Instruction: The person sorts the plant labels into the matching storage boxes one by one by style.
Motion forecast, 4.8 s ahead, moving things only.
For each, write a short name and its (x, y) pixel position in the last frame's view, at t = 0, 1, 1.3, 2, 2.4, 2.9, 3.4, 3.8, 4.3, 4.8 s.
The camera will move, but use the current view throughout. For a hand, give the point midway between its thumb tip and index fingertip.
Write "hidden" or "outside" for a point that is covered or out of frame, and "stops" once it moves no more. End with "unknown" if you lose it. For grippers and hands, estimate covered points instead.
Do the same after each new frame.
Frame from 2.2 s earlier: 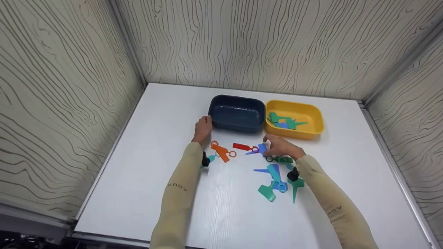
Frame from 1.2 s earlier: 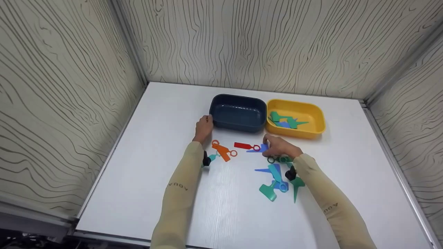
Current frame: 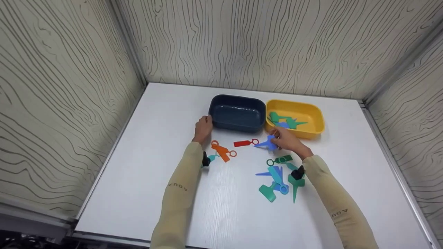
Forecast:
blue T-shaped plant label: (269, 143) (294, 121) (298, 120) (294, 124) stops
blue T-shaped plant label: (271, 174) (271, 174) (271, 174) (271, 174) (271, 174) (271, 174) (271, 174) (271, 174) (259, 174) hidden
right hand: (275, 143) (301, 121) (306, 119) (311, 122) (306, 130) (295, 144) (281, 157) (271, 171) (262, 179) (261, 181)

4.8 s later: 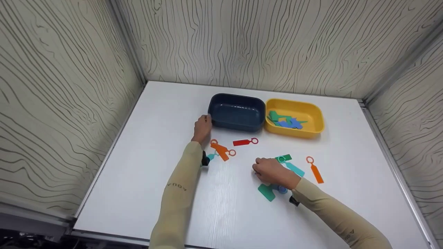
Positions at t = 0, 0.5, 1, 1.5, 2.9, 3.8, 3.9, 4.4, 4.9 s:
blue T-shaped plant label: hidden hidden hidden (267, 170) (298, 131) (307, 127) (308, 126) hidden hidden
right hand: (260, 180) (260, 181) (260, 176) (261, 162) (294, 123) (303, 118) (304, 116) (302, 120) (296, 132)

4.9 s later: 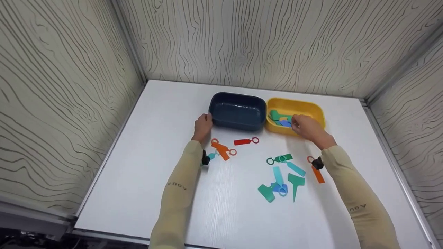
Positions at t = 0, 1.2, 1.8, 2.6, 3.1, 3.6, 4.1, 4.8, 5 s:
green T-shaped plant label: (267, 192) (267, 192) (266, 193) (257, 177) (259, 154) (267, 141) (278, 127) (290, 110) (295, 109)
right hand: (297, 131) (271, 187) (268, 199) (261, 182) (265, 158) (273, 145) (286, 130) (298, 114) (303, 111)

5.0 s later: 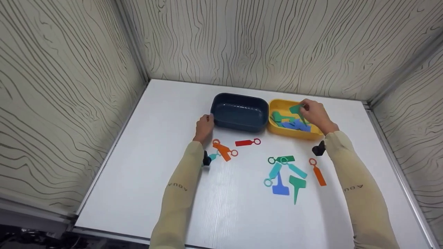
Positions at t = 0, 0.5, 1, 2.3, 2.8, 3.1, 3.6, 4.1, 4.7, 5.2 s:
green T-shaped plant label: (297, 111) (305, 112) (303, 123) stops
blue T-shaped plant label: (280, 188) (280, 188) (280, 188) (280, 188) (280, 188) (280, 188) (278, 189) (277, 186) (279, 186) (279, 174)
right hand: (305, 113) (317, 111) (315, 116) (286, 165) (280, 181) (280, 191) (281, 195) (282, 192) (281, 191) (282, 176)

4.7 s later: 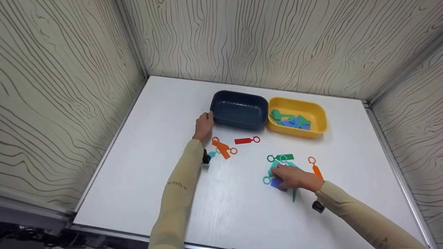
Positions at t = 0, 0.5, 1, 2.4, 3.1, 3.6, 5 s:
blue T-shaped plant label: (278, 184) (278, 173) (290, 131) (295, 111) (296, 123) stops
green T-shaped plant label: (295, 193) (295, 193) (295, 193) (295, 193) (295, 193) (295, 193) (295, 182)
right hand: (280, 189) (281, 174) (298, 136) (304, 114) (300, 125) (293, 148) (297, 186)

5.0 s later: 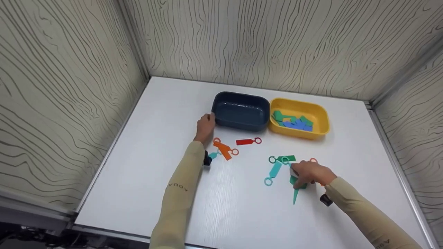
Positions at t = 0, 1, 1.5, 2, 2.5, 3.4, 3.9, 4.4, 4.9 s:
green T-shaped plant label: (297, 184) (290, 167) (294, 137) (295, 123) (295, 117) (289, 118) stops
right hand: (299, 188) (296, 172) (302, 142) (303, 127) (304, 122) (308, 114) (312, 116) (319, 120) (333, 125)

